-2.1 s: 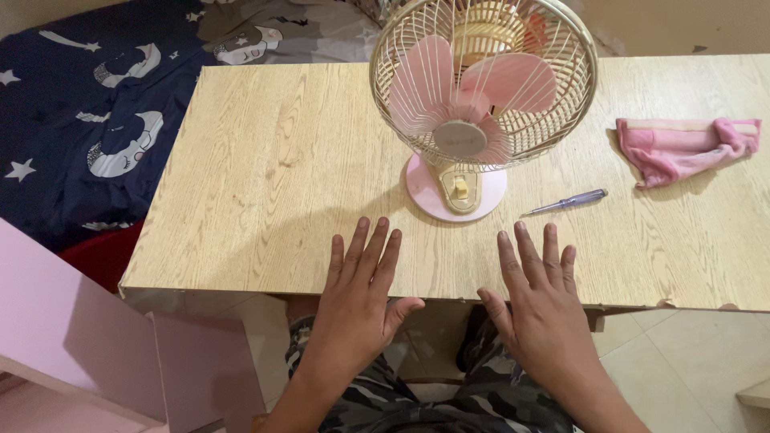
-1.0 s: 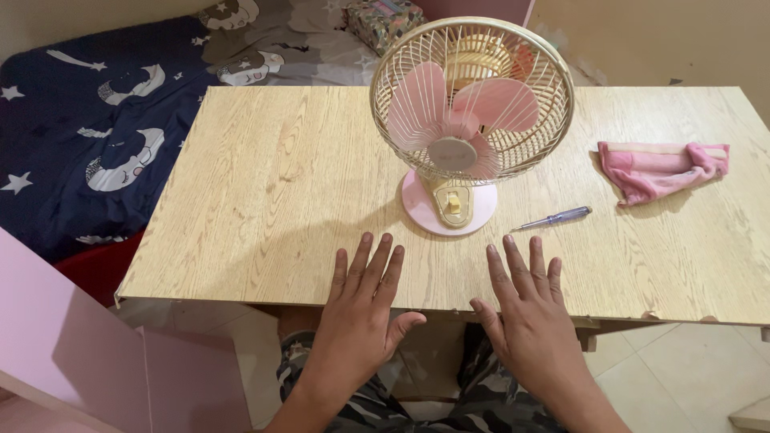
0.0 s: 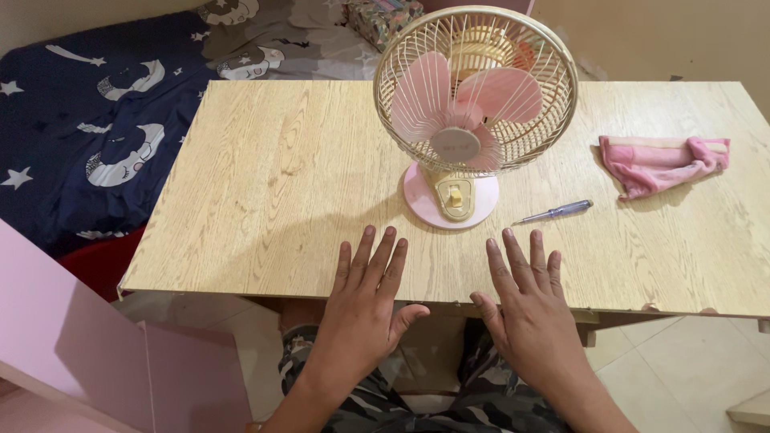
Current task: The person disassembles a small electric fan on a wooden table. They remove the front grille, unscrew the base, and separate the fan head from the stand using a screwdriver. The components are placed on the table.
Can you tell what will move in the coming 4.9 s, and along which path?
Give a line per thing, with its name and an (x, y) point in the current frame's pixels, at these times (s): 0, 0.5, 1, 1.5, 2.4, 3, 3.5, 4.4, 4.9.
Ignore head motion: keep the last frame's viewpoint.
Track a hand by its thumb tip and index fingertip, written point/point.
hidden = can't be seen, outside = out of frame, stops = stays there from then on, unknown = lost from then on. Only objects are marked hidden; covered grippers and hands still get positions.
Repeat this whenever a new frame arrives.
small pink and cream electric fan: (470, 114) (470, 114) (470, 114) (472, 124) (476, 122) (472, 125) (465, 126) (478, 118) (475, 131)
left hand: (431, 312)/(400, 243) (431, 312)/(400, 240) (400, 250)/(390, 212) (405, 158)/(361, 106) (434, 161)/(392, 115) (425, 160)/(386, 112) (404, 145)/(379, 100) (419, 161)/(389, 118) (423, 206)/(419, 166)

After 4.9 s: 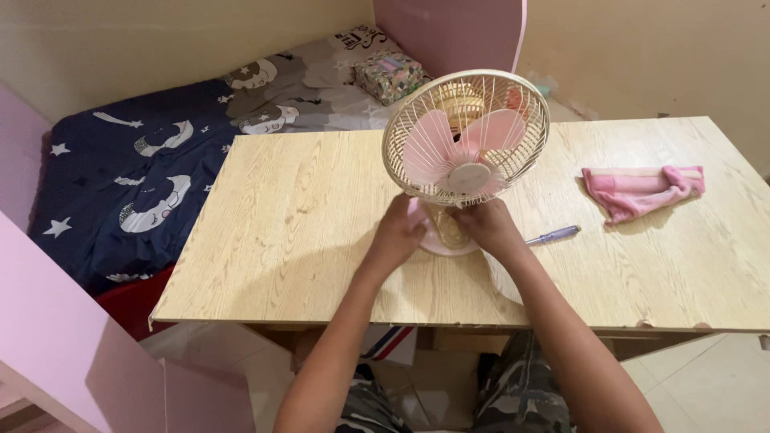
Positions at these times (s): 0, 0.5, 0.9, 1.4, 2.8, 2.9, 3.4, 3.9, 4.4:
small pink and cream electric fan: (463, 156) (465, 156) (498, 176) (494, 206) (454, 191) (450, 194) (454, 187) (454, 192) (437, 187)
left hand: (423, 225)/(418, 190) (440, 254)/(432, 212) (438, 288)/(435, 241) (429, 318)/(443, 297) (411, 303)/(413, 285) (410, 299)/(412, 284) (399, 296)/(415, 271) (413, 316)/(422, 282) (392, 285)/(393, 265)
right hand: (454, 214)/(455, 198) (450, 196)/(452, 180) (458, 220)/(456, 213) (448, 261)/(452, 240) (442, 266)/(442, 253) (440, 262)/(443, 244) (443, 257)/(449, 232) (447, 251)/(456, 223) (437, 246)/(446, 219)

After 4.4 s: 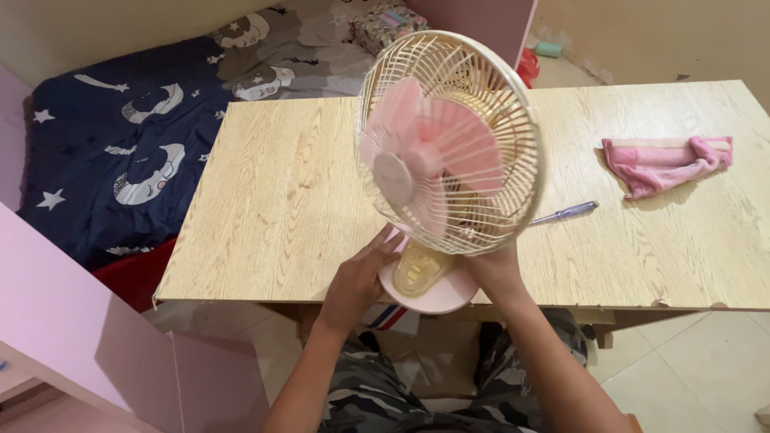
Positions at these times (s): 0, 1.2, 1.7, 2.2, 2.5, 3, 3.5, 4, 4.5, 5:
small pink and cream electric fan: (445, 168) (425, 154) (418, 159) (406, 145) (383, 144) (384, 141) (428, 150) (456, 163) (465, 163) (462, 157)
left hand: (395, 272)/(397, 252) (401, 270)/(408, 235) (400, 271)/(410, 233) (375, 255)/(392, 224) (369, 246)/(388, 213) (363, 247)/(385, 218) (408, 276)/(405, 231) (450, 275)/(439, 240) (452, 269)/(451, 240) (445, 242)/(444, 231)
right hand: (444, 234)/(454, 204) (436, 208)/(454, 195) (431, 211)/(449, 191) (418, 215)/(439, 194) (404, 212)/(430, 188) (405, 211)/(428, 189) (440, 199)/(446, 180) (462, 201)/(459, 180) (457, 206)/(454, 183) (464, 193)/(463, 178)

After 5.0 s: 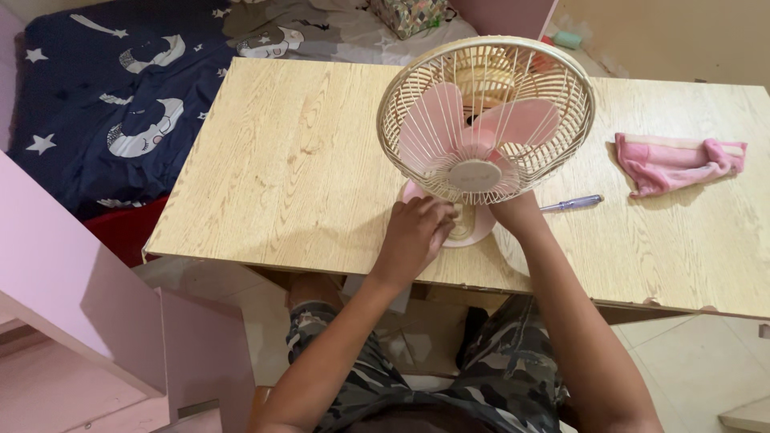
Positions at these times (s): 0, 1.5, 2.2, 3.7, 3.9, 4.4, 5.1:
small pink and cream electric fan: (479, 141) (480, 140) (482, 139) (510, 127) (512, 131) (504, 132) (504, 132)
left hand: (454, 227)/(453, 215) (448, 225)/(446, 208) (450, 226)/(449, 203) (498, 182)/(434, 55) (502, 182)/(434, 54) (492, 247)/(498, 238) (535, 209)/(536, 204)
right hand: (477, 179)/(477, 163) (463, 225)/(466, 211) (460, 221)/(465, 213) (600, 104)/(612, 93) (602, 116)/(612, 105) (604, 197)/(604, 184) (586, 209)/(581, 197)

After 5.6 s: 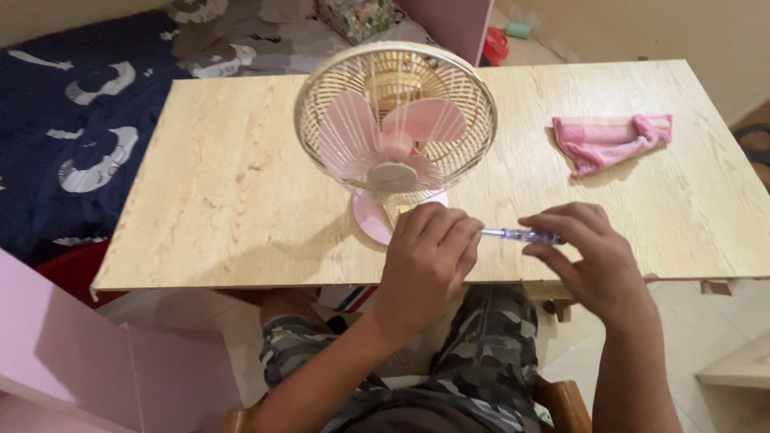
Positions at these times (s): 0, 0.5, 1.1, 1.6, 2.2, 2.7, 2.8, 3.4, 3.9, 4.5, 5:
small pink and cream electric fan: (396, 140) (396, 140) (409, 150) (414, 143) (414, 144) (414, 144) (414, 146) (409, 140) (411, 141) (411, 141) (406, 130)
translucent blue screwdriver: (515, 235) (496, 233) (584, 77) (589, 79) (592, 68) (573, 42) (567, 45) (602, 134) (587, 161) (579, 108) (590, 168)
left hand: (477, 239)/(476, 225) (431, 239)/(426, 217) (427, 193)/(353, 57) (424, 192)/(356, 58) (421, 194)/(359, 59) (420, 196)/(361, 61) (416, 198)/(362, 61) (427, 202)/(366, 72) (425, 198)/(361, 67) (422, 198)/(363, 65) (416, 185)/(353, 61)
right hand: (524, 250)/(526, 222) (502, 236)/(505, 217) (631, 85)/(617, 72) (639, 93)/(624, 75) (636, 73)/(621, 58) (619, 32)/(594, 16) (616, 21)/(585, 17) (636, 163)/(646, 137) (616, 182)/(631, 164) (624, 101)/(602, 96) (630, 186)/(629, 170)

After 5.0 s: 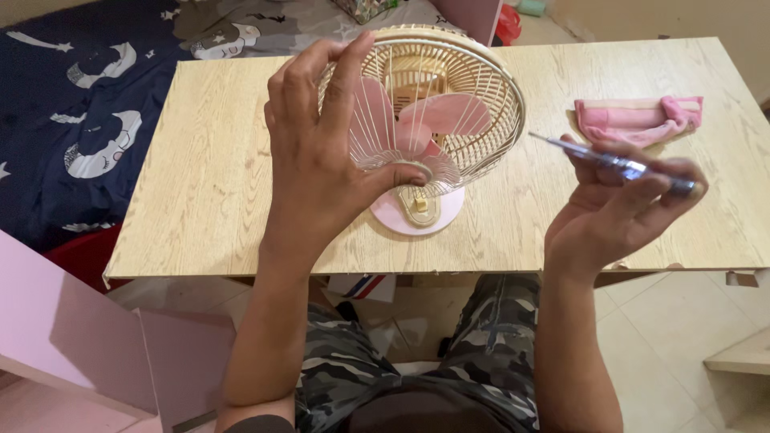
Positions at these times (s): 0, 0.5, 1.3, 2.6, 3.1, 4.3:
small pink and cream electric fan: (422, 126) (423, 126) (420, 128) (413, 139) (417, 141) (412, 177)
translucent blue screwdriver: (616, 164) (571, 197) (570, 190) (624, 109) (550, 95) (329, 169)
left hand: (431, 184)/(365, 51) (429, 184)/(365, 51) (431, 184)/(366, 51) (439, 193)/(362, 50) (442, 187)/(355, 50) (352, 169)/(328, 158)
right hand: (661, 183)/(658, 165) (586, 224)/(608, 205) (593, 205)/(603, 198) (701, 147)/(666, 116) (600, 106)/(611, 83) (454, 173)/(486, 117)

